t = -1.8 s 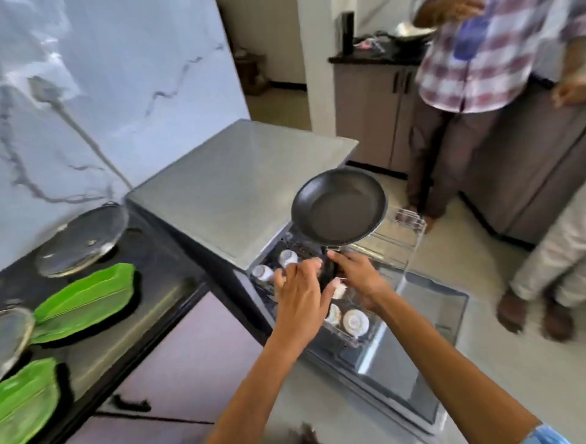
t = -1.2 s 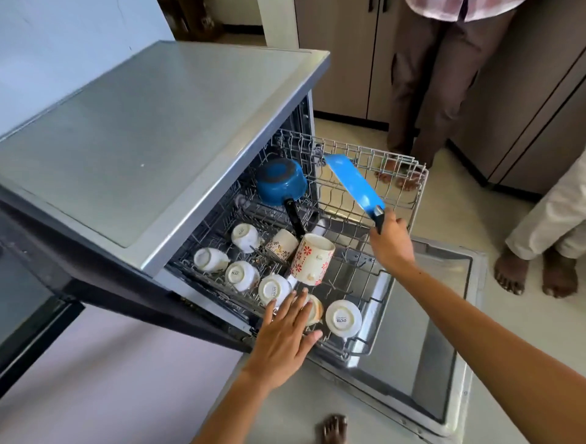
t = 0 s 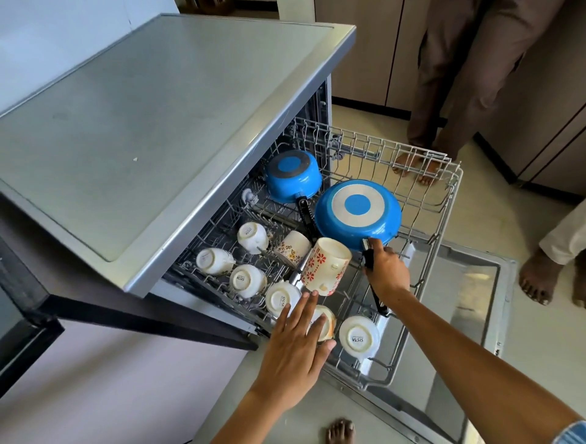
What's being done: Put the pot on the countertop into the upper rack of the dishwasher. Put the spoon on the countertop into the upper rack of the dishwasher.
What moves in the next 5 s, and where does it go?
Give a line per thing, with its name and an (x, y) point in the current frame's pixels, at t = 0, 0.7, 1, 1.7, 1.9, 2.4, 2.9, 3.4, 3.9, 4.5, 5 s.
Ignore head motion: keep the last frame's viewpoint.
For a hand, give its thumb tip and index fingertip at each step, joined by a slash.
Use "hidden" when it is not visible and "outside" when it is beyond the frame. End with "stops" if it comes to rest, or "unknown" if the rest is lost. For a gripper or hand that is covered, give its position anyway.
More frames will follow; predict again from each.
short steel serving spoon: outside outside outside outside outside outside outside hidden hidden (325, 253) (341, 167)
left hand: (330, 333)/(323, 319) (187, 424)/(196, 371) unknown
right hand: (368, 266)/(372, 238) (257, 295)/(255, 294) unknown

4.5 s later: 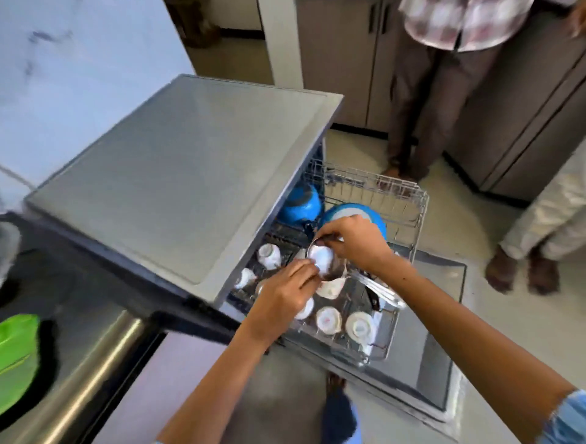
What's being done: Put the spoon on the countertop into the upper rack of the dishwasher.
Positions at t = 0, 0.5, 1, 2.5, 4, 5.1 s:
short steel serving spoon: (341, 267) (341, 202) (343, 182) (330, 193) hidden hidden
left hand: (311, 274)/(315, 275) (309, 276)/(304, 264) (312, 281)/(309, 276) (309, 242)/(308, 236) outside outside
right hand: (323, 240)/(314, 236) (353, 183)/(350, 182) (357, 172)/(358, 172) (343, 194)/(338, 184) outside outside

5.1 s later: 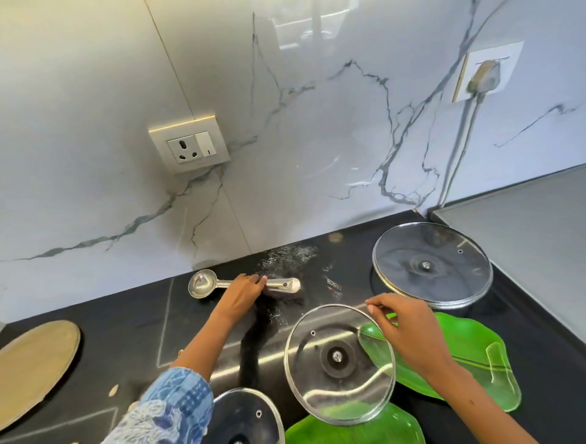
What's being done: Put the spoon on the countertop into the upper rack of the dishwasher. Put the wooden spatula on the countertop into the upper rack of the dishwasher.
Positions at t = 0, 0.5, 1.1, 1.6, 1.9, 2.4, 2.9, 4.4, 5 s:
long steel ladle: (240, 284) (352, 327) outside outside outside outside outside outside outside
left hand: (236, 312)/(253, 290) (353, 332)/(367, 309) outside outside outside outside outside outside outside
right hand: (369, 309)/(366, 308) (526, 371)/(517, 361) outside outside outside outside outside outside outside

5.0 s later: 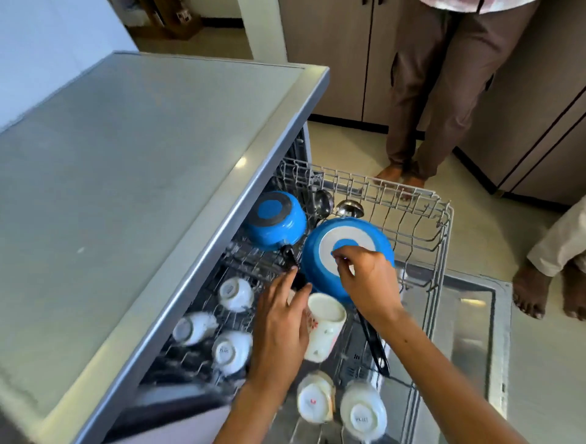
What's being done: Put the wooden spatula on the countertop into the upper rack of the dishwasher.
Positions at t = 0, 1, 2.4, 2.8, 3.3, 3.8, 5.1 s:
wooden spatula: hidden hidden hidden hidden (312, 393) (407, 205) (424, 186)

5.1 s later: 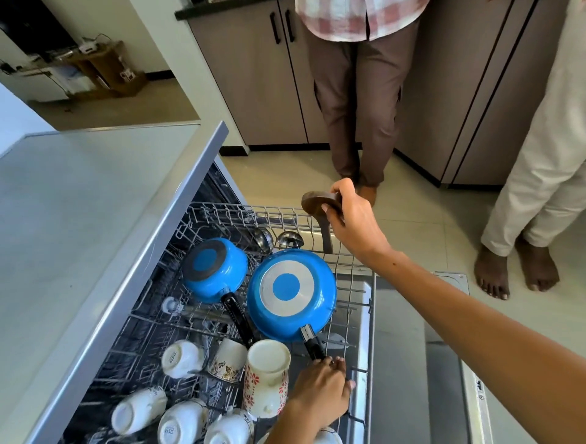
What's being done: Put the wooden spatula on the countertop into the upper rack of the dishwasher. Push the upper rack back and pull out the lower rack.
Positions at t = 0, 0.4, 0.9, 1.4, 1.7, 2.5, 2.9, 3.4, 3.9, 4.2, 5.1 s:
wooden spatula: (322, 215) (324, 229) (331, 249) (211, 247) stops
upper dishwasher rack: (238, 330) (238, 330) (238, 330) (238, 330) (257, 349) (229, 335) (203, 334) (183, 323) (176, 324) (155, 341) (155, 341)
lower dishwasher rack: hidden hidden hidden hidden hidden hidden hidden (211, 334) (211, 334) (211, 334) (231, 345)
left hand: (349, 377)/(337, 354) (348, 373)/(337, 357) (348, 372)/(338, 350) (392, 390)/(379, 385) (402, 443)/(392, 416) (302, 401)/(303, 391) (226, 390)/(232, 375) (177, 369)/(178, 353) (175, 374)/(171, 342) (201, 370)/(195, 342) (273, 391)/(245, 383)
right hand: (328, 204)/(331, 193) (327, 221)/(327, 207) (347, 257)/(336, 240) (412, 332)/(380, 323) (406, 340)/(387, 343) (331, 324)/(317, 327) (279, 313)/(258, 317) (206, 298)/(189, 300) (201, 290)/(187, 294) (237, 313)/(216, 309) (251, 349)/(248, 348)

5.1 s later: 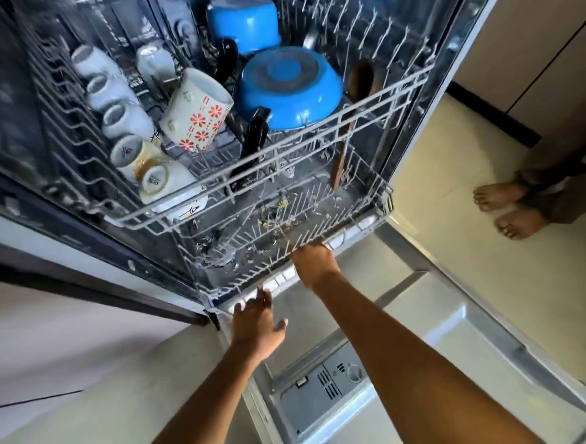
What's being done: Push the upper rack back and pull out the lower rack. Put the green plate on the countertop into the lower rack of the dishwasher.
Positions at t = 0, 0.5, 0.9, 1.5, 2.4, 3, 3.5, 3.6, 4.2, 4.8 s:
lower dishwasher rack: (288, 229) (320, 276) (341, 305) (354, 322) (391, 371) (323, 236) stops
left hand: (286, 312)/(265, 278) (339, 409)/(314, 358) outside/(349, 413) outside outside unknown
right hand: (302, 253)/(297, 249) (368, 337)/(352, 326) (416, 390)/(388, 375) (441, 432)/(412, 408) outside unknown

